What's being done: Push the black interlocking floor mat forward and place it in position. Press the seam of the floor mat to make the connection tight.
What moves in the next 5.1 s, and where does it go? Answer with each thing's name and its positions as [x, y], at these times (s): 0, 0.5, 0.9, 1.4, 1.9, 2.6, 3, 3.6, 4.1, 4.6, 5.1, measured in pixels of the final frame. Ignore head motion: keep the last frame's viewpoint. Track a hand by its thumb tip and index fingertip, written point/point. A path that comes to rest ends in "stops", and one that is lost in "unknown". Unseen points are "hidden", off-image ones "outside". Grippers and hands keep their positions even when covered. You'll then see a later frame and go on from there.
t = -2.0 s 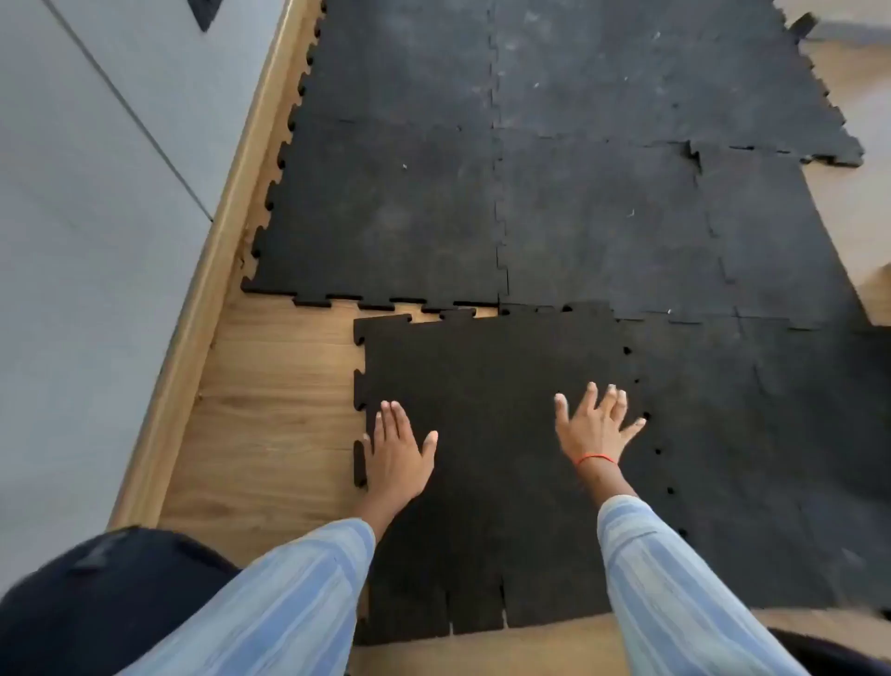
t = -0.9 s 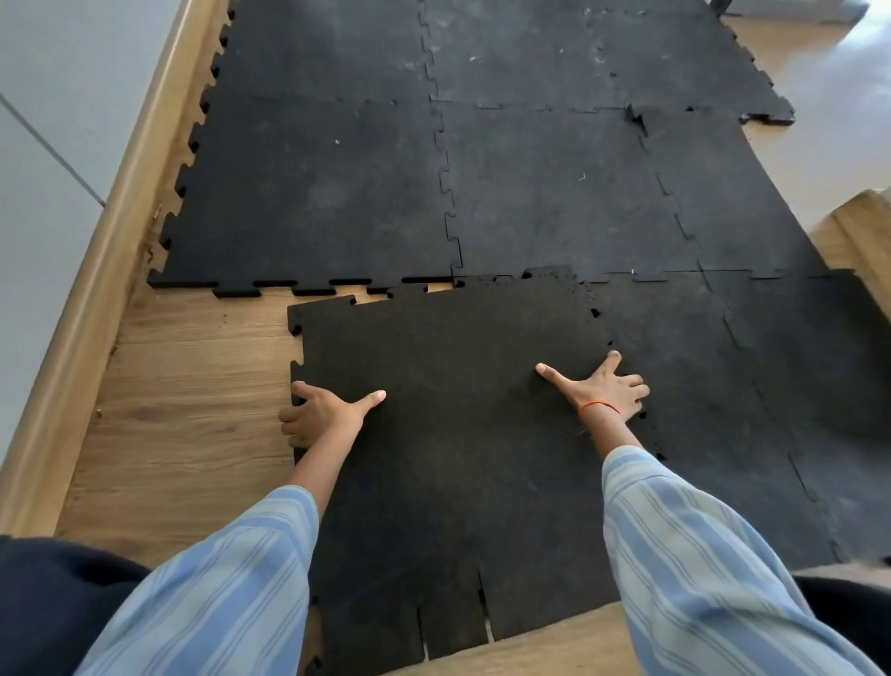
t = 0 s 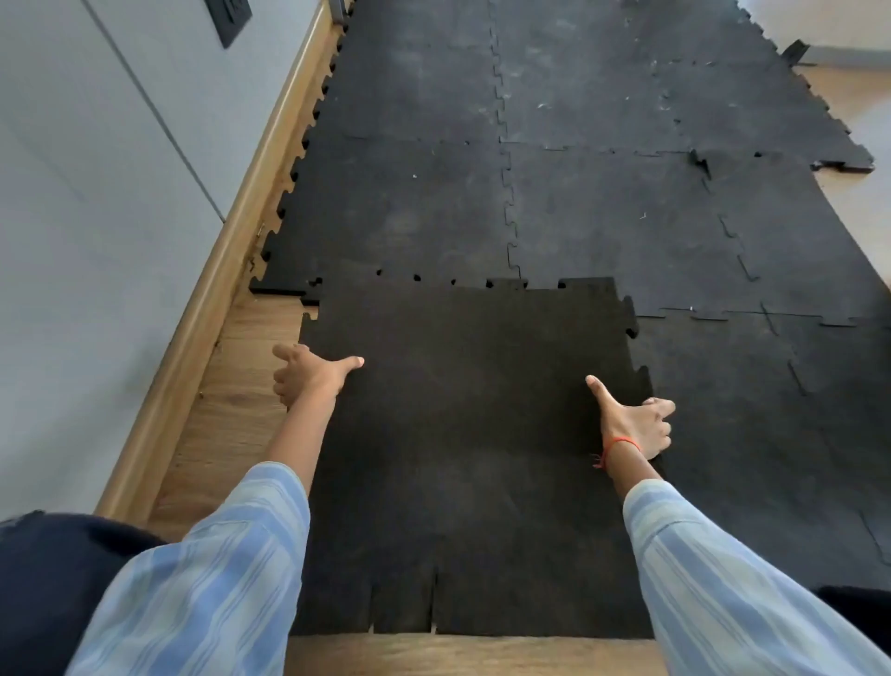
black interlocking floor mat tile: [471, 432] [374, 437] [374, 438] [370, 438] [365, 436] [351, 434] stops
left hand: [359, 358]/[298, 354] [273, 378]/[218, 360] [289, 388]/[257, 360] [441, 406]/[397, 343] [475, 407]/[428, 350] stops
right hand: [593, 375]/[644, 407] [508, 370]/[539, 395] [506, 396]/[524, 406] [491, 412]/[521, 400] [530, 449]/[568, 440] [577, 514]/[610, 509] [566, 516]/[601, 508] [587, 515]/[594, 513] [608, 531]/[604, 524] [575, 532]/[596, 523] [560, 487]/[577, 485]

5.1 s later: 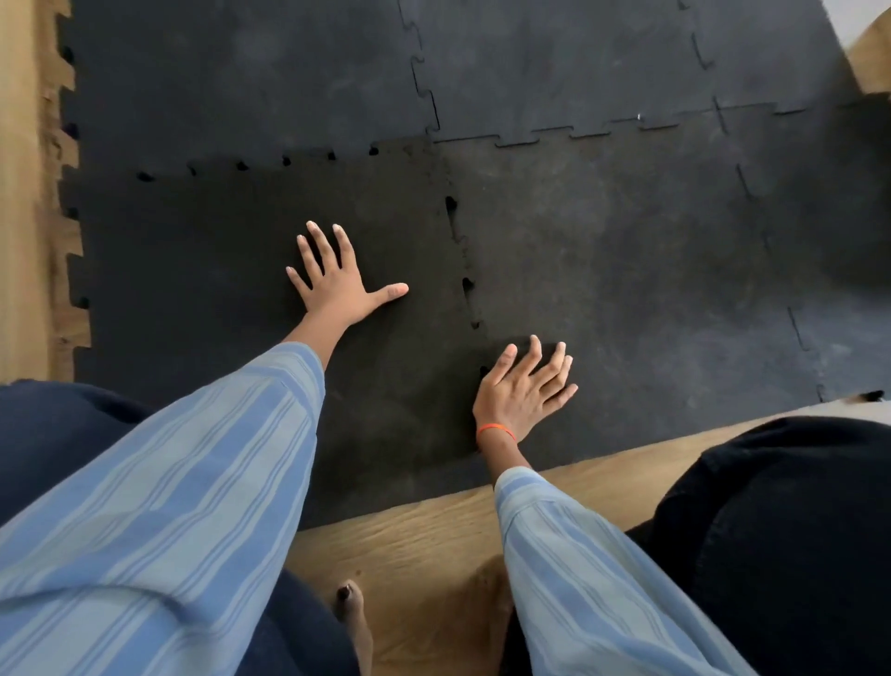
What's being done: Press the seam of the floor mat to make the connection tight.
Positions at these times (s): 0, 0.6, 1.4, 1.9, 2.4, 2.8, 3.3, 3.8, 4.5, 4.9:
black interlocking floor mat tile: [276, 339] [285, 339] [296, 331] stops
left hand: [410, 289]/[337, 230] [403, 284]/[335, 233] [355, 276]/[311, 243] [362, 265]/[314, 239] [362, 252]/[315, 223] [351, 224]/[306, 190] [350, 224]/[308, 195] [346, 230]/[304, 193] [257, 219]/[246, 197] [263, 227]/[253, 200]
right hand: [511, 350]/[528, 344] [522, 290]/[528, 292] [455, 234]/[479, 206] [452, 271]/[473, 239] [444, 208]/[469, 207] [458, 157]/[487, 162] [461, 160]/[471, 145] [409, 132]/[413, 79] [314, 182]/[292, 153] [312, 183]/[298, 165]

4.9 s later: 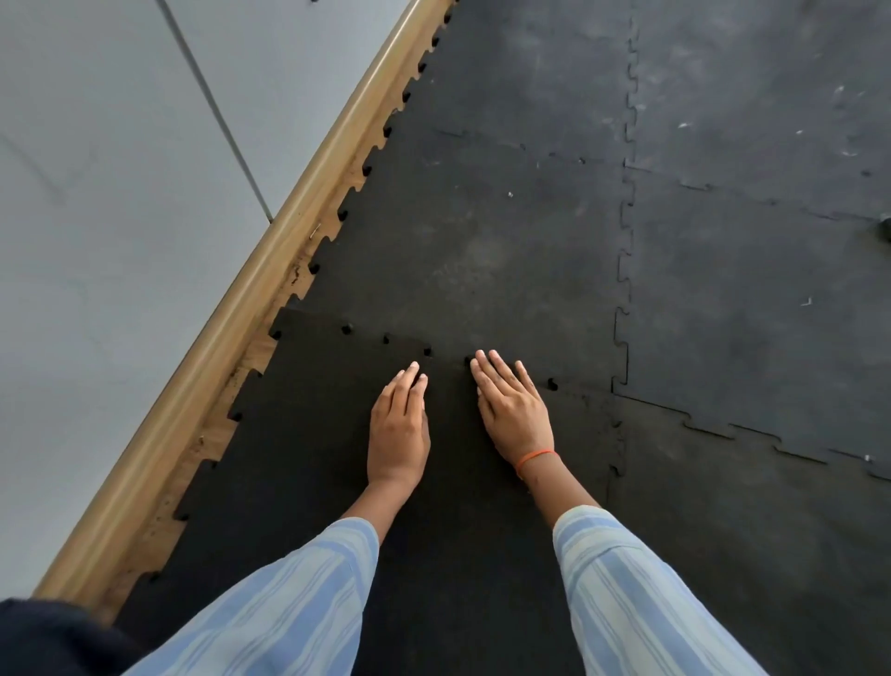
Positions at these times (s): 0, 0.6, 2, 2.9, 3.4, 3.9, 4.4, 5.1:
left hand: [419, 409]/[422, 381] [418, 407]/[421, 379] [416, 409]/[419, 382] [339, 348]/[318, 318] [410, 380]/[396, 339] [499, 421]/[495, 376] [532, 487]/[522, 435] [526, 532]/[515, 478]
right hand: [484, 390]/[477, 365] [489, 396]/[490, 375] [466, 395]/[460, 360] [474, 406]/[480, 369] [502, 411]/[535, 374] [562, 427]/[602, 402] [586, 491]/[635, 470] [592, 600]/[625, 574]

